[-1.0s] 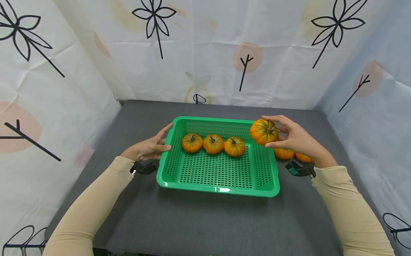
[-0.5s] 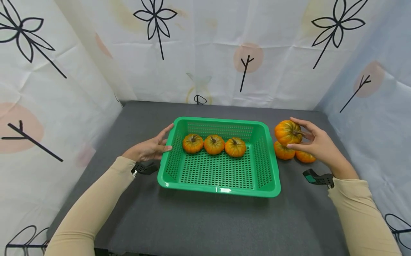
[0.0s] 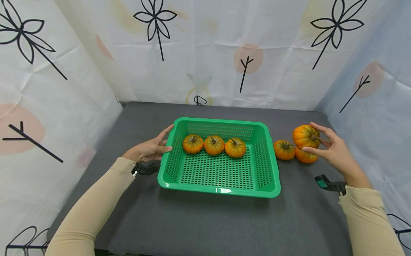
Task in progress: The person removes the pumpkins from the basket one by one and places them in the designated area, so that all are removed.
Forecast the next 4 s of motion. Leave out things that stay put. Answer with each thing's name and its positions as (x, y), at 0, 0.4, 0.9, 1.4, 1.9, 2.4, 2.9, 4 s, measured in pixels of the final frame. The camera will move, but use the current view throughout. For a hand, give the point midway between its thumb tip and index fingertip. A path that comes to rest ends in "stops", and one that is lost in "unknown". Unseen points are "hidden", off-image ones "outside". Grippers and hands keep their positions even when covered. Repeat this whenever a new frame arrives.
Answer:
small orange pumpkin: (306, 138) (320, 142) (333, 148) (335, 150) (330, 155) stops
right hand: (308, 136) (321, 140) (333, 144) (336, 146) (333, 151) (331, 152) stops

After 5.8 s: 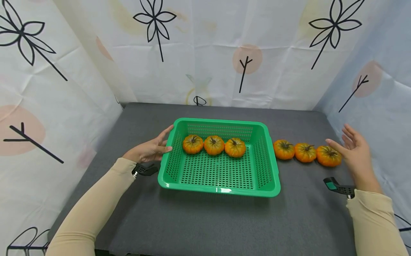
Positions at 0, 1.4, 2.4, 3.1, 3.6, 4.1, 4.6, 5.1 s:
right hand: (338, 132) (253, 128) (229, 139) (230, 143) (230, 147) (230, 147) (231, 146) (235, 141)

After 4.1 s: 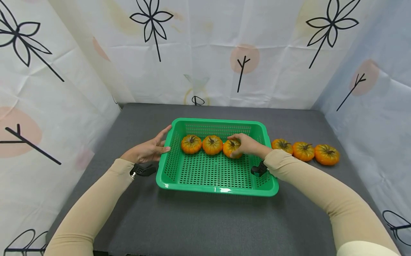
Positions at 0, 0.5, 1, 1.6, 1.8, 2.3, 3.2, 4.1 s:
small orange pumpkin: (232, 148) (233, 147) (237, 144) (245, 135) (249, 134) (263, 133) (288, 143) (292, 160)
right hand: (228, 147) (229, 146) (233, 141) (242, 132) (245, 130) (260, 128) (286, 137) (291, 156)

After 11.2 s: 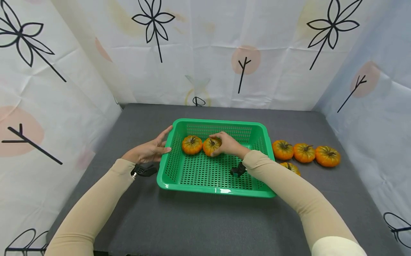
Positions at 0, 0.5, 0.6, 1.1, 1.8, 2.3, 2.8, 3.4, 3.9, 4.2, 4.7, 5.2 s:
small orange pumpkin: (212, 146) (214, 147) (215, 146) (218, 141) (235, 133) (251, 132) (271, 133) (293, 143) (310, 154) (315, 162) (314, 175) (313, 178)
right hand: (209, 146) (210, 145) (211, 144) (215, 139) (231, 130) (247, 127) (269, 128) (291, 135) (309, 146) (313, 155) (314, 168) (313, 171)

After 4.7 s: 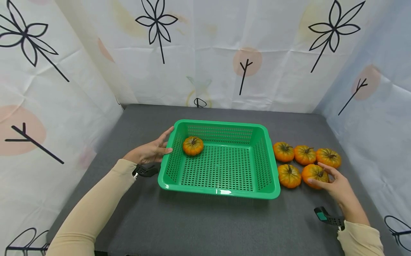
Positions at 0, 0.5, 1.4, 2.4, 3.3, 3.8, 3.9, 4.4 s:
right hand: (315, 170) (314, 173) (313, 171) (318, 163) (284, 120) (235, 119) (227, 120) (202, 130)

